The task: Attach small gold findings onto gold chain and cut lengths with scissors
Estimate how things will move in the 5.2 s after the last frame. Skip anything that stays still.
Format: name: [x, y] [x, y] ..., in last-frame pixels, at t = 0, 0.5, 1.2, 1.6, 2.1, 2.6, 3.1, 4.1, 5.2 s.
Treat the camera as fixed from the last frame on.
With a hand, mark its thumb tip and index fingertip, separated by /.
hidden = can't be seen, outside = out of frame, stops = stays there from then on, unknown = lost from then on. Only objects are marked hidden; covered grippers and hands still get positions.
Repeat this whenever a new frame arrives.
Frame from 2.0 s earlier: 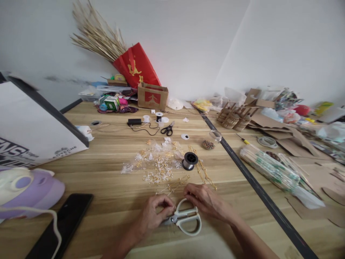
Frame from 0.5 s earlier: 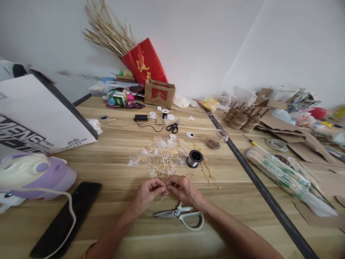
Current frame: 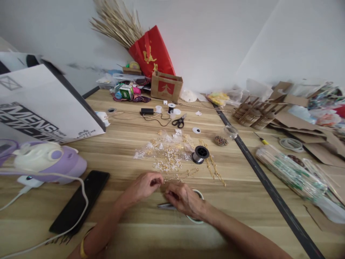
short gold chain with beads: [162, 184] [163, 188] [162, 188] [162, 188] [163, 189] [164, 188] [165, 185] [168, 186] [170, 185]
left hand: [158, 185]/[161, 187] [157, 194]/[158, 198] stops
right hand: [168, 194]/[167, 199] [168, 197]/[166, 202] [167, 198]/[166, 202] [168, 199]/[167, 203] [168, 199]/[167, 203] [168, 197]/[168, 200] [170, 189]/[170, 193] [169, 187]/[168, 189] [172, 183]/[171, 186]

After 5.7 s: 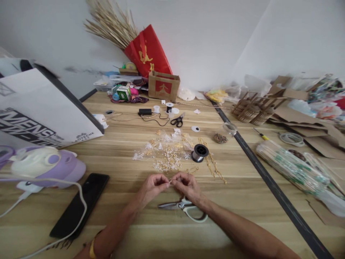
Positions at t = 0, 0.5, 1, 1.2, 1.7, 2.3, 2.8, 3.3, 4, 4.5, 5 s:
right hand: [172, 182]/[173, 184] [173, 181]/[173, 185] [171, 183]/[173, 187] [171, 184]/[173, 187] [171, 186]/[172, 187] [171, 186]/[172, 181] [177, 180]/[172, 176] [176, 179]/[171, 179] [174, 185]/[176, 192] [175, 190]/[178, 196] [176, 189]/[179, 195]

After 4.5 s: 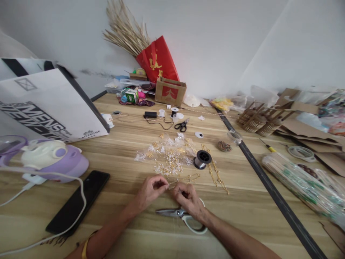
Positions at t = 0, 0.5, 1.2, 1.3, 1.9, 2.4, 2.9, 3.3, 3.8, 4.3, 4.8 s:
right hand: [175, 195]/[178, 201] [175, 194]/[178, 200] [174, 193]/[177, 200] [174, 193]/[177, 200] [172, 194]/[176, 201] [173, 196]/[177, 203] [171, 195]/[174, 202] [170, 195]/[170, 192] [168, 193]/[171, 192] [169, 190]/[171, 194] [171, 188]/[172, 194]

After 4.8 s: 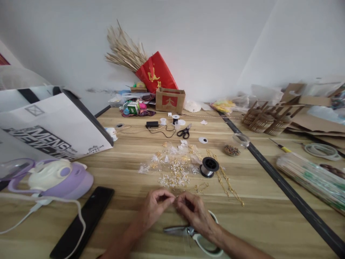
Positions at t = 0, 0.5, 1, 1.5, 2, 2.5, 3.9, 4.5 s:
left hand: [174, 200]/[175, 203] [176, 203]/[176, 200] [177, 203]/[174, 202] [177, 203]/[174, 203] [177, 204]/[175, 204] [178, 206]/[176, 206] stops

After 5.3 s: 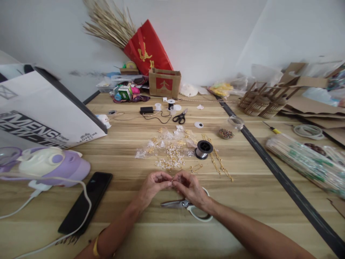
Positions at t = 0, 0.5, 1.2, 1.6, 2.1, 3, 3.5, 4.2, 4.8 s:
left hand: [174, 184]/[172, 180] [174, 185]/[171, 182] [175, 185]/[173, 184] [174, 183]/[173, 185] [174, 182]/[172, 186] [171, 184]/[170, 187] [170, 183]/[170, 186] [158, 186]/[160, 187] [157, 184]/[158, 188]

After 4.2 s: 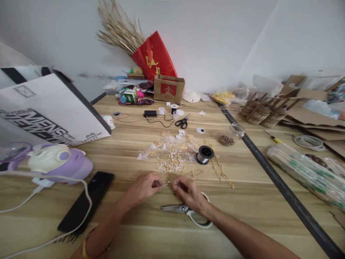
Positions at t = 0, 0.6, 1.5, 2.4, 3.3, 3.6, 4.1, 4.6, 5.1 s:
left hand: [159, 188]/[161, 189] [158, 187]/[159, 191] [167, 190]/[169, 193] [168, 188]/[170, 191] [169, 184]/[171, 186] [168, 182]/[170, 185] [170, 182]/[170, 184] [172, 180]/[169, 183] [174, 181]/[171, 183]
right hand: [174, 187]/[175, 191] [174, 187]/[174, 191] [171, 193]/[172, 197] [172, 194]/[172, 196] [173, 189]/[173, 192] [173, 189]/[173, 192] [173, 189]/[173, 192] [173, 188]/[172, 191] [175, 185]/[175, 188]

